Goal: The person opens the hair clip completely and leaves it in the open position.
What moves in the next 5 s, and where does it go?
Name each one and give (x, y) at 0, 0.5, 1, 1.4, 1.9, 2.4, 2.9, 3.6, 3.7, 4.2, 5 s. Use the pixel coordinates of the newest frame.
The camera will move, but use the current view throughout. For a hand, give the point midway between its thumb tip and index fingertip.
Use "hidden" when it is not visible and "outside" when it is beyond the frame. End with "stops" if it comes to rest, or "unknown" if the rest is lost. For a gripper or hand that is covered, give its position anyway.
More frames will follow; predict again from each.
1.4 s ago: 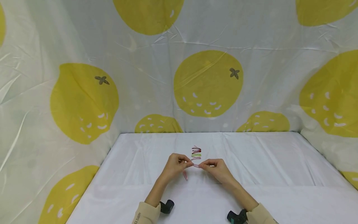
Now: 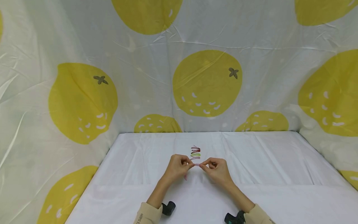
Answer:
pink hair clip: (185, 177) (185, 177) (185, 177) (185, 177) (185, 177) (185, 177) (185, 176) (191, 179) (190, 179) (192, 176) (194, 170)
left hand: (190, 167) (190, 166) (189, 167) (187, 170) (187, 166) (186, 163) (181, 174) (184, 178) (184, 179) (187, 178) (191, 168)
right hand: (197, 167) (196, 167) (195, 168) (194, 169) (196, 166) (194, 162) (198, 167) (189, 181) (190, 182) (191, 176) (190, 175)

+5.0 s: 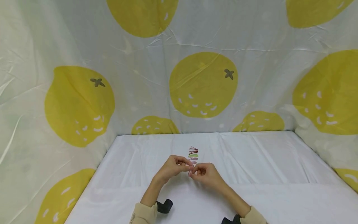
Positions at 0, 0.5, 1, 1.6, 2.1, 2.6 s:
left hand: (188, 169) (184, 163) (185, 168) stops
right hand: (187, 176) (190, 167) (191, 166) (193, 170) stops

